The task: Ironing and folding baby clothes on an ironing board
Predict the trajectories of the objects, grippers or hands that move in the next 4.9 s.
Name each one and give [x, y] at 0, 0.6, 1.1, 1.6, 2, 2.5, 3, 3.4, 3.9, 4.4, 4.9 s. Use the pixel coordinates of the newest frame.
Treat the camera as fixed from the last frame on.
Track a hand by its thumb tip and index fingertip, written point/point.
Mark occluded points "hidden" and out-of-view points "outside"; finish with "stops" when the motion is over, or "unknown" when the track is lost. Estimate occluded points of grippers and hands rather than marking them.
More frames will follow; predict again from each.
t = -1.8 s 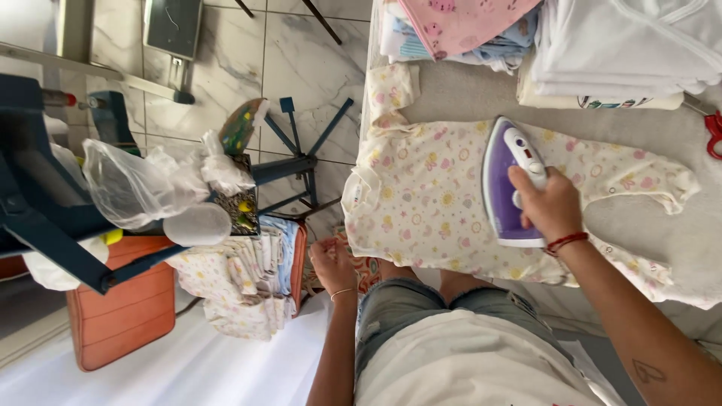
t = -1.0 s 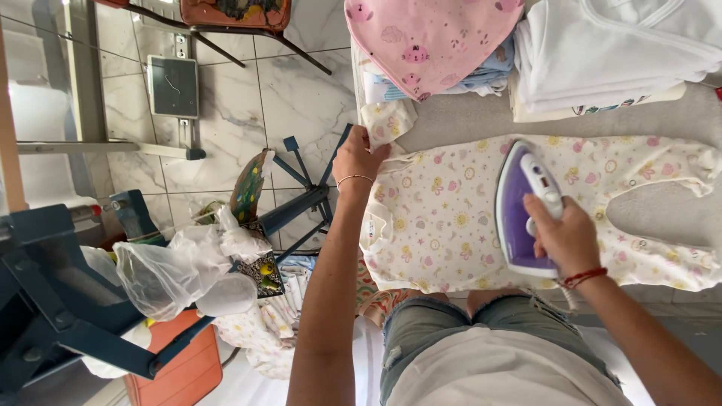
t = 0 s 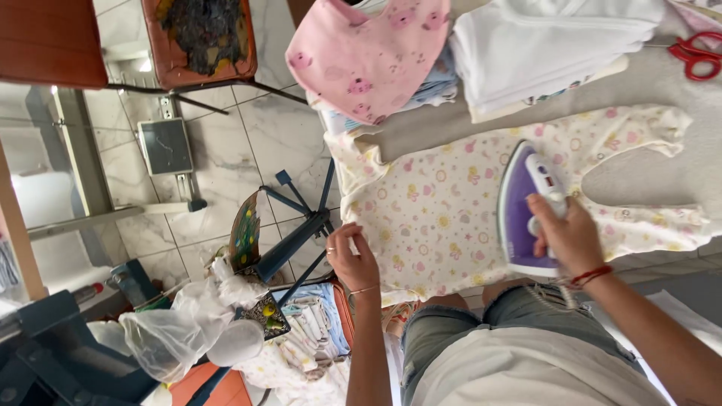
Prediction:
purple and white steam iron: [530, 212] [489, 255] [595, 255] [709, 254] [637, 266] [648, 269] [581, 284] [572, 258] [567, 223] [633, 159] [584, 189]
cream baby romper with pastel print: [479, 209] [574, 201] [568, 221] outside outside outside outside outside outside [660, 227] [616, 226]
left hand: [349, 231]/[358, 230] [559, 208]/[566, 204] [674, 255]/[664, 229] outside [621, 177]/[618, 173] [498, 252]/[503, 220] [489, 241]/[497, 216] [623, 156]/[613, 143] outside/[709, 125] [693, 114]/[709, 111] [694, 116]/[714, 113]
right hand: [528, 203]/[532, 208] [478, 246]/[483, 266] [559, 273]/[547, 283] outside/[695, 252] [643, 264]/[621, 258] [657, 264]/[630, 265] [585, 276]/[563, 277] [561, 245]/[550, 267] [558, 206]/[543, 224] [630, 143]/[609, 161] [579, 170]/[557, 187]

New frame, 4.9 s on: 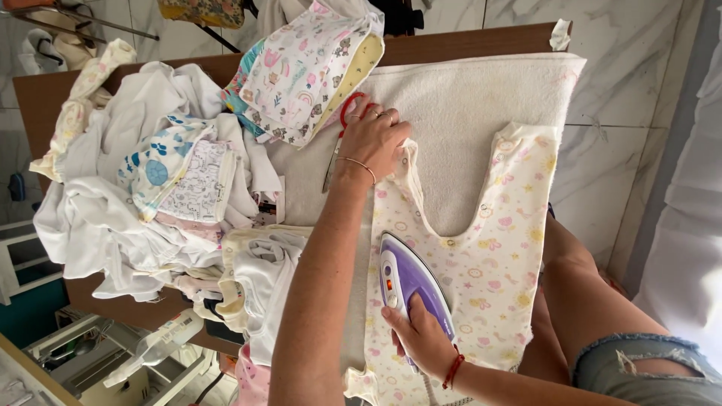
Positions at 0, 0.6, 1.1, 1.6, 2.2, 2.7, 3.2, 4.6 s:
purple and white steam iron: [413, 293] [415, 295] [417, 294] [415, 293] [385, 195] [357, 211] [338, 241] [447, 118]
cream baby romper with pastel print: [457, 293] [460, 292] [461, 295] [461, 291] [438, 296] stops
left hand: [398, 147]/[399, 136] [418, 156]/[409, 153] [399, 143]/[391, 135] [397, 145]/[404, 140] [382, 128]/[410, 111] [405, 368]/[388, 359] [399, 385]/[374, 370] [465, 391]/[435, 402]
right hand: [384, 310]/[399, 320] [385, 310]/[397, 317] [387, 310]/[400, 317] [387, 309]/[400, 317] [367, 195]/[374, 214] [352, 203]/[358, 223] [347, 215]/[352, 228] [513, 145]/[476, 104]

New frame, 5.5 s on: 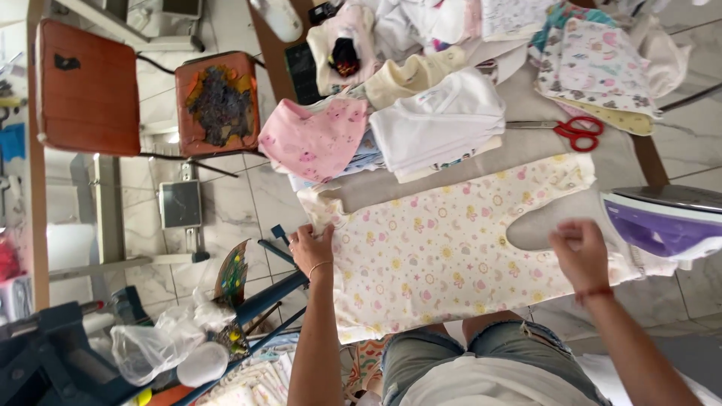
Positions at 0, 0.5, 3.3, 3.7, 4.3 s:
cream baby romper with pastel print: [440, 250] [444, 253] hidden outside [513, 285]
right hand: [555, 235]/[561, 227] [532, 183]/[536, 178] unknown

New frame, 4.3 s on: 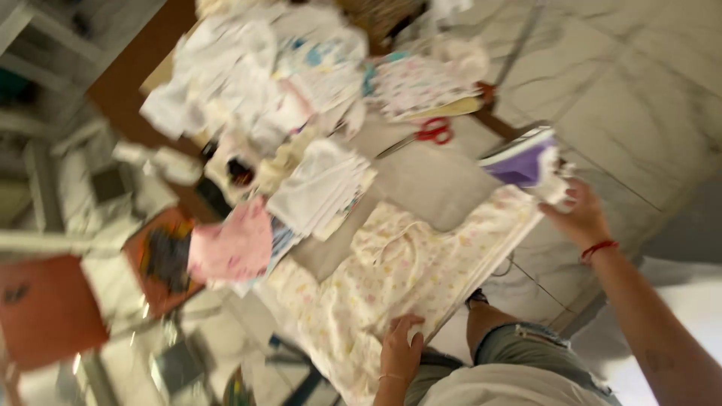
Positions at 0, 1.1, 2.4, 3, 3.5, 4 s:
purple and white steam iron: [530, 166] [480, 263] [394, 245] [401, 277] [408, 324] [387, 244]
cream baby romper with pastel print: [389, 282] [382, 276] [330, 298] [352, 294] [331, 318] [340, 312]
left hand: [416, 335]/[422, 324] [404, 203]/[398, 193] [301, 286]/[297, 282] outside [329, 404]/outside [336, 404]/outside
right hand: [539, 205]/[564, 179] [479, 290]/[470, 267] [367, 259]/[388, 242] [385, 306]/[394, 281] [401, 366]/[398, 340] [354, 268]/[371, 250]

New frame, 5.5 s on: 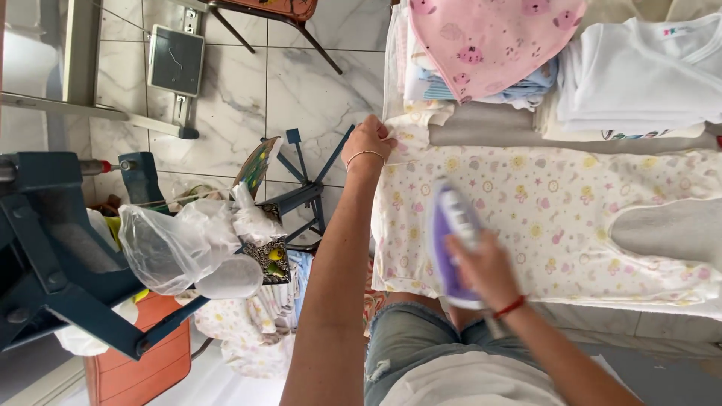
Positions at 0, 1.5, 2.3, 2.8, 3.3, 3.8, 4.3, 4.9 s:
purple and white steam iron: [458, 242] outside outside outside stops
cream baby romper with pastel print: [519, 223] [549, 231] [549, 231] [528, 232] [560, 243] [561, 225] [554, 224] [551, 210]
left hand: [396, 146]/[383, 138] [577, 271]/[594, 243] [389, 296]/[367, 275] [411, 304]/[380, 291] [405, 322]/[397, 302] [401, 281]/[394, 261] [426, 267]/[416, 255] [497, 285]/[479, 271]
right hand: [444, 236]/[459, 249] outside [393, 284]/[408, 274] [711, 317]/[717, 303] [711, 308]/[703, 293] [710, 303]/[700, 295] [712, 269]/[713, 266] [495, 261]/[486, 249]

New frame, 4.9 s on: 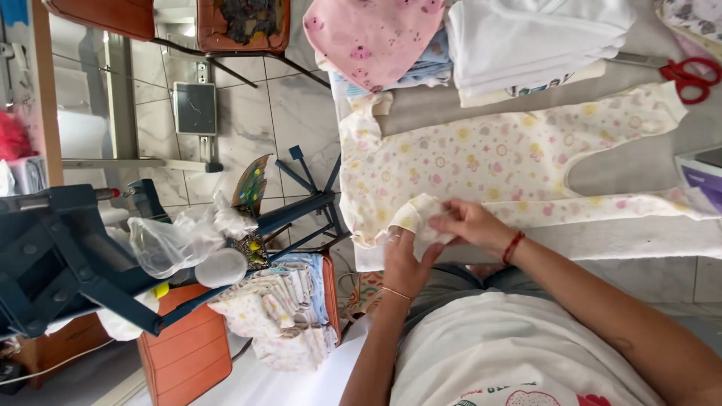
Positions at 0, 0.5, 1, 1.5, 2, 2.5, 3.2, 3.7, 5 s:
cream baby romper with pastel print: [479, 169] [476, 171] [484, 171] [482, 175] [485, 172] [483, 171] [483, 171] [483, 171] [504, 197]
left hand: [439, 243]/[422, 234] [374, 230]/[368, 219] [409, 242]/[413, 204] [435, 247]/[440, 219] [437, 246]/[442, 218] [437, 253]/[441, 218] [451, 219]/[450, 189] [473, 207]/[481, 176] [374, 208]/[360, 198]
right hand: [434, 222]/[432, 215] [455, 206]/[456, 186] [457, 208]/[443, 189] [493, 210]/[499, 208] [485, 203]/[489, 201] [489, 214]/[500, 160] [491, 215]/[519, 162] [589, 131]/[585, 120] [637, 180]/[627, 186]

